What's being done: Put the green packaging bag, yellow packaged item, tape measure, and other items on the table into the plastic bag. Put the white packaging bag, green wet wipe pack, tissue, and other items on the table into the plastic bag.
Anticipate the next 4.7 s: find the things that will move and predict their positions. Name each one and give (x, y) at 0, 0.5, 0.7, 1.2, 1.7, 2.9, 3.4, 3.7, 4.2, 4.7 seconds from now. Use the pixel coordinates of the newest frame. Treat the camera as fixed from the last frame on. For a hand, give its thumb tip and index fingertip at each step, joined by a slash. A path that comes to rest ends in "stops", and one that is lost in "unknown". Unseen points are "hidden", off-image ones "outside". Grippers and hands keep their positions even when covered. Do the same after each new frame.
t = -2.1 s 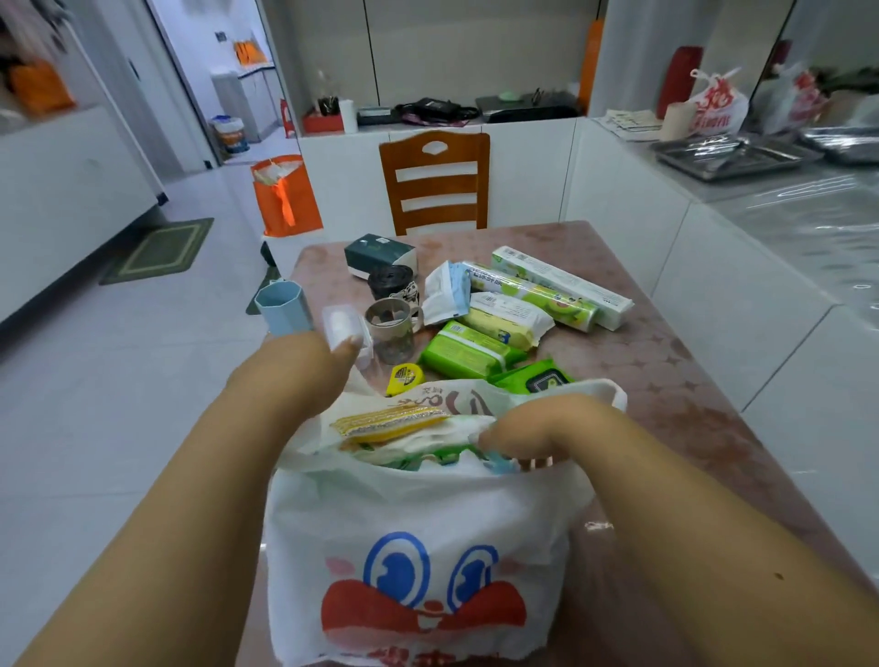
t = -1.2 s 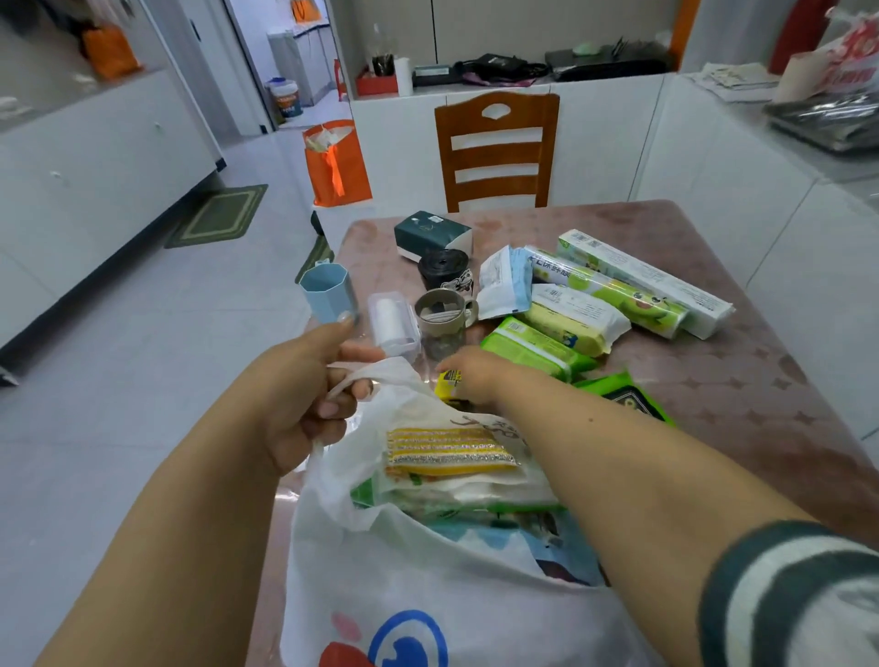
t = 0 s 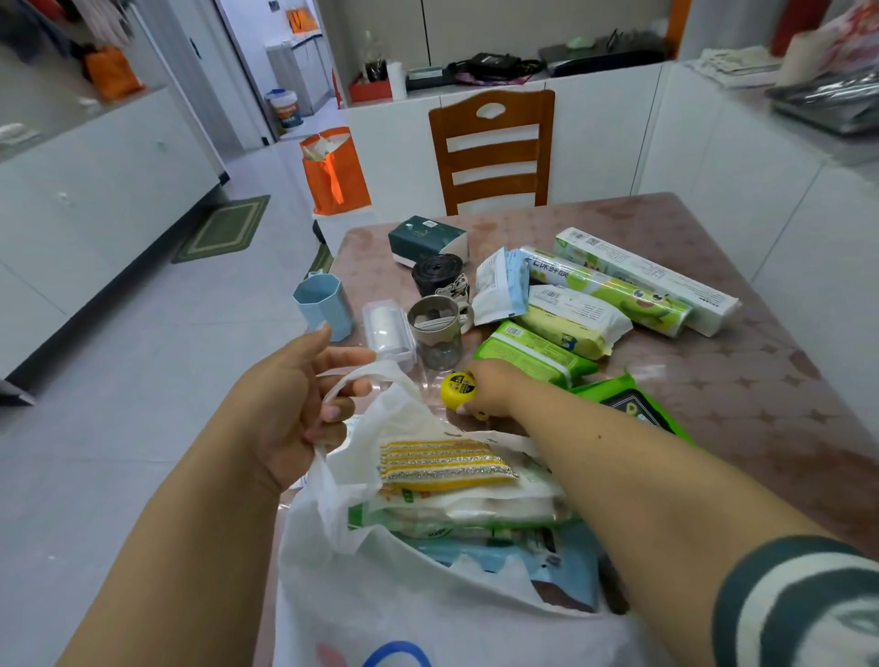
white plastic bag with cartoon face: (439, 564) (451, 586) (463, 608) (455, 578) (575, 553) (585, 496) stops
yellow tape measure: (459, 391) (379, 511) hidden hidden hidden hidden hidden hidden hidden hidden
white printed packet: hidden (315, 465) (315, 465) (315, 465) (315, 465) (315, 465) (315, 465) (351, 397) (427, 256) (527, 302)
left hand: (334, 329)/(373, 360) (326, 305)/(372, 347) (297, 318)/(344, 366) (244, 225)/(328, 263) (269, 282)/(348, 340) (320, 153)/(335, 219) (370, 442)/(379, 405) unknown
right hand: (460, 409)/(467, 386) (427, 445)/(438, 420) (651, 438)/(686, 435) (704, 273)/(676, 225) (782, 348)/(765, 339) (382, 212)/(426, 277) (327, 425)/(379, 447) (484, 280)/(493, 328) (570, 258)/(562, 305) (595, 244)/(560, 290)

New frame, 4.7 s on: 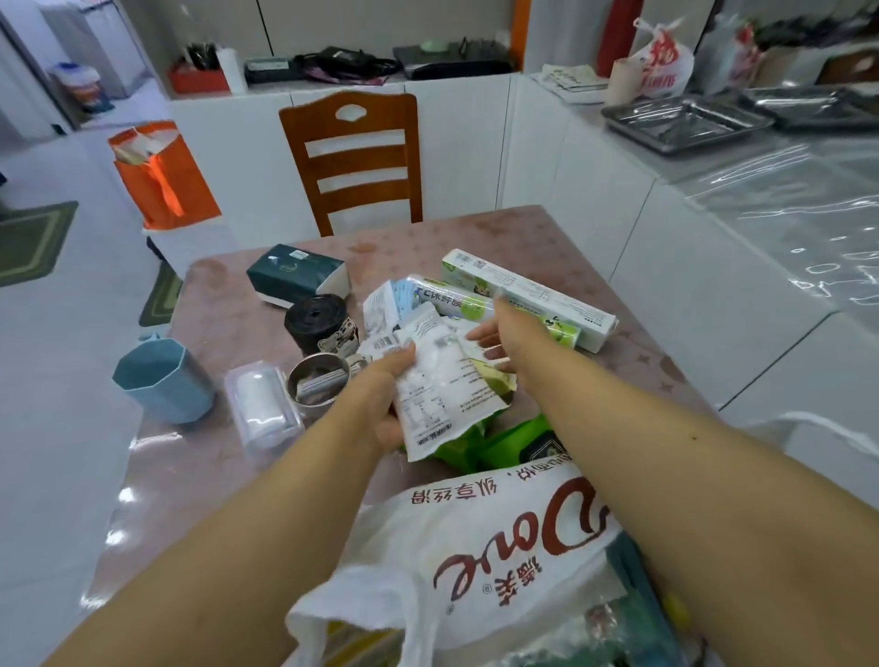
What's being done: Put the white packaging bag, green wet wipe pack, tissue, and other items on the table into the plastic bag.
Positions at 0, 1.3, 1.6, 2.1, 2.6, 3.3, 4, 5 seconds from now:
white plastic bag with cartoon face: (529, 578) (529, 578) (529, 578) (529, 578) (522, 626) outside outside outside
white printed packet: (437, 382) (452, 376) (480, 402) (557, 473) (568, 601) outside (514, 660) (514, 660)
green wet wipe pack with black lid: (525, 444) (543, 285) (486, 316) (567, 331) (640, 412) (586, 598) outside hidden
left hand: (424, 351)/(436, 357) (401, 297)/(455, 313) (479, 275)/(500, 279) (588, 280)/(551, 330) (640, 610)/(499, 596) outside/(433, 469) unknown
right hand: (493, 287)/(464, 339) (547, 216)/(566, 225) (489, 222)/(472, 260) (598, 294)/(577, 294) (693, 384)/(668, 393) (591, 584)/(570, 606) (469, 604)/(443, 539) (528, 235)/(513, 345)

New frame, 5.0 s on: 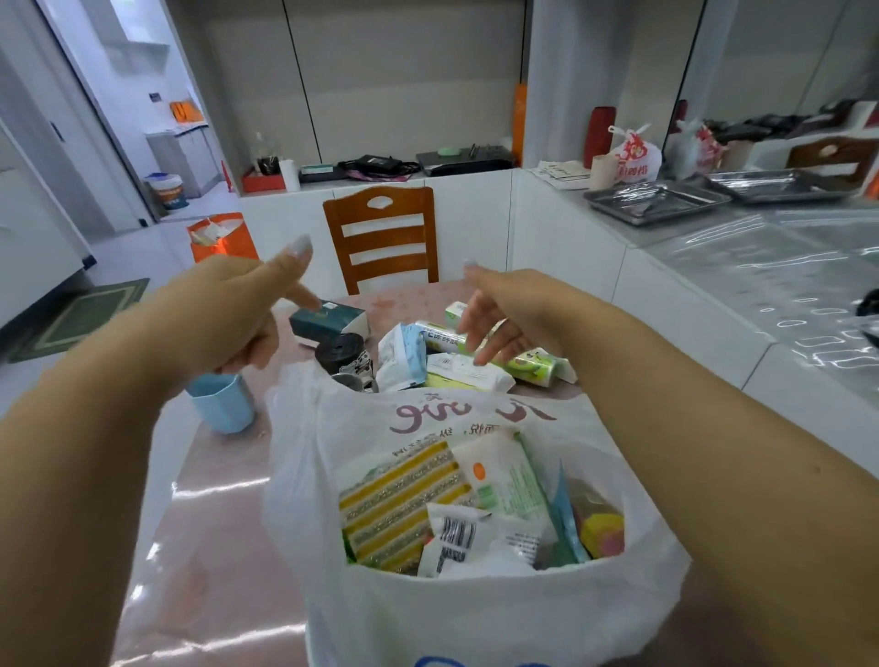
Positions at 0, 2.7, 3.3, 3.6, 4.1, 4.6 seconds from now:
white plastic bag with cartoon face: (467, 543) (467, 543) (470, 620) (472, 620) (493, 613) (489, 598)
yellow baby wipes pack: (467, 374) (509, 417) (495, 470) (481, 462) (533, 442) (579, 504)
blue baby wipes pack: (401, 356) (482, 505) (484, 559) (469, 547) (506, 507) (522, 507)
left hand: (308, 239)/(329, 313) (546, 379)/(527, 405) (514, 448)/(529, 495) (499, 441)/(517, 492) (524, 414)/(521, 447) (530, 373)/(520, 388)
right hand: (464, 263)/(462, 336) (569, 335)/(474, 378) (587, 320)/(593, 369) (625, 283)/(586, 335) (723, 248)/(593, 327) (621, 224)/(608, 295)

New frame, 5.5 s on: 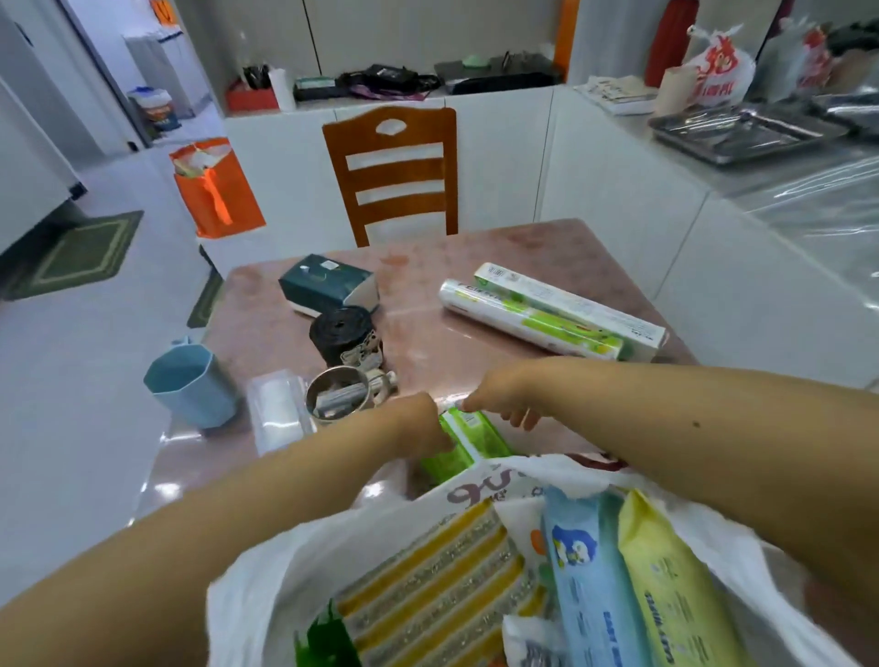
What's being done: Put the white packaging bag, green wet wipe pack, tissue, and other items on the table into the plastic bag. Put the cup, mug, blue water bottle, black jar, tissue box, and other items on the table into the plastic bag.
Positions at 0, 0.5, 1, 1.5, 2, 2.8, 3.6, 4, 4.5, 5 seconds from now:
white plastic bag with cartoon face: (522, 578) (522, 578) (522, 578) (520, 616) (520, 591) (520, 591) (520, 591) (520, 591) (520, 591) (505, 571)
green pack with white stripe: (467, 443) (491, 350) outside outside outside stops
clear plastic box: (280, 411) (280, 411) (280, 411) (280, 411) (280, 411) (294, 416) (331, 364) (383, 484) outside outside
translucent grey mug: (341, 396) (341, 396) (341, 396) (341, 396) (341, 396) (375, 408) (501, 346) (767, 570) outside hidden
left hand: (456, 434)/(432, 428) (445, 329)/(443, 322) (420, 591)/(351, 421) outside (237, 400)/(213, 423) (320, 401)/(277, 425) (395, 289)/(327, 321) (498, 406)/(373, 425) outside outside/(286, 604)
right hand: (455, 407)/(482, 408) (464, 313)/(466, 320) (543, 476)/(568, 526) (489, 591)/(514, 616) (379, 350)/(416, 353) (399, 381)/(407, 392) (573, 224)/(571, 246) (815, 380)/outside unknown

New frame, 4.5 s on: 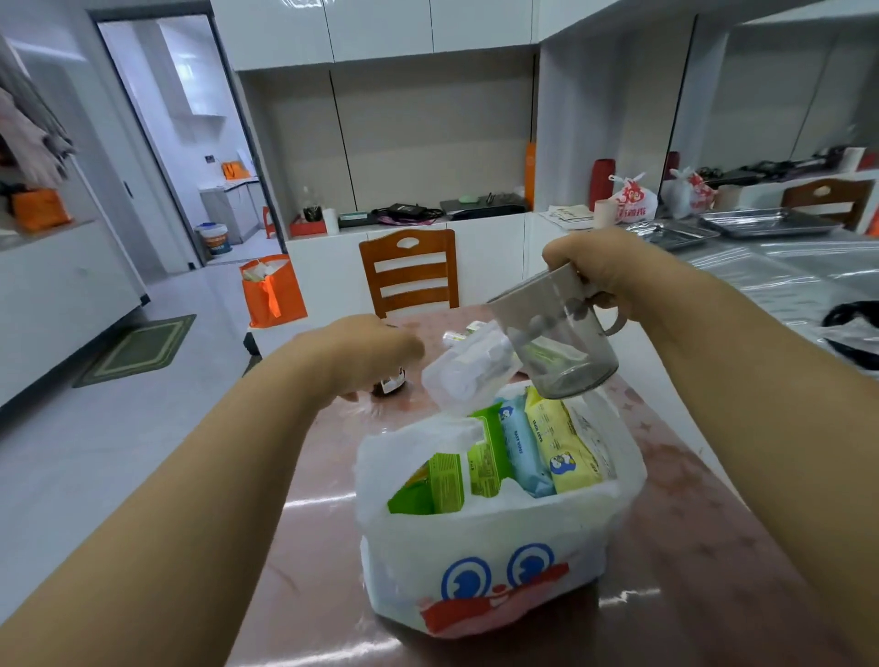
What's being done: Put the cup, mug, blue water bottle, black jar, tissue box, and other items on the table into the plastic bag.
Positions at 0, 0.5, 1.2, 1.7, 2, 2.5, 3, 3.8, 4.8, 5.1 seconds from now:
clear plastic box: (470, 369) (456, 403) (417, 461) stops
translucent grey mug: (555, 333) (533, 352) (444, 384) (479, 458) stops
light blue cup: (288, 381) (288, 381) (288, 381) (288, 381) (288, 381) (288, 381) (284, 378) (366, 380) (442, 248) (480, 340)
black roll of garbage bags: (389, 382) (389, 382) (389, 382) (389, 382) (389, 382) (389, 382) (389, 382) (401, 376) (536, 369) (553, 403)
left hand: (419, 347)/(405, 367) (385, 334)/(395, 337) (336, 292)/(388, 329) (349, 292)/(398, 328) (314, 295)/(353, 335) (329, 302)/(344, 325) (308, 388)/(282, 381) (374, 384)/(363, 393) (462, 202)/(434, 233) (508, 299)/(477, 319)
right hand: (547, 273)/(558, 277) (523, 284)/(536, 290) (444, 331)/(467, 346) (481, 323)/(482, 365) (456, 267)/(451, 330) (439, 244)/(449, 286) (380, 335)/(395, 353) (395, 380)/(394, 349) (507, 363)/(517, 338) (525, 401)/(536, 365)

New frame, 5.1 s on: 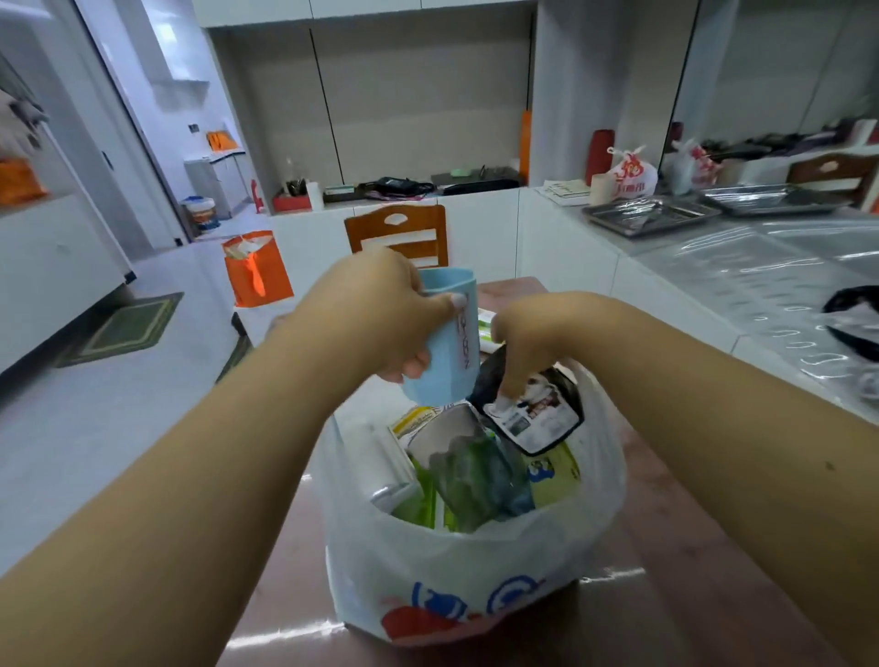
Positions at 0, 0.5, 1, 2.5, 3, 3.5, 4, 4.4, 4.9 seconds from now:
white plastic bag with cartoon face: (467, 523) (466, 522) (455, 512) (441, 461) (435, 469) (443, 469) (466, 456) stops
light blue cup: (442, 338) (433, 383) (441, 377) (390, 375) (398, 417) (400, 434) (409, 436) hidden hidden
black roll of garbage bags: (529, 403) (505, 394) (483, 398) (483, 398) (483, 398) (483, 398) (483, 398) hidden hidden
dark green tissue pack: (349, 315) (349, 315) (349, 315) (349, 315) (349, 315) (349, 315) (349, 315) (349, 315) (367, 319)
left hand: (471, 293)/(438, 314) (450, 353)/(417, 347) (461, 351)/(432, 344) (321, 268)/(331, 280) (313, 246)/(336, 273) (303, 267)/(335, 294) (320, 277)/(330, 295) (341, 306)/(337, 323) (354, 304)/(372, 327)
right hand: (495, 404)/(510, 361) (543, 373)/(531, 330) (551, 205)/(528, 263) (462, 215)/(481, 251) (363, 396)/(356, 396) (339, 372)/(361, 382) (357, 229)/(378, 270) (357, 269)/(371, 288) (371, 310)/(383, 317)

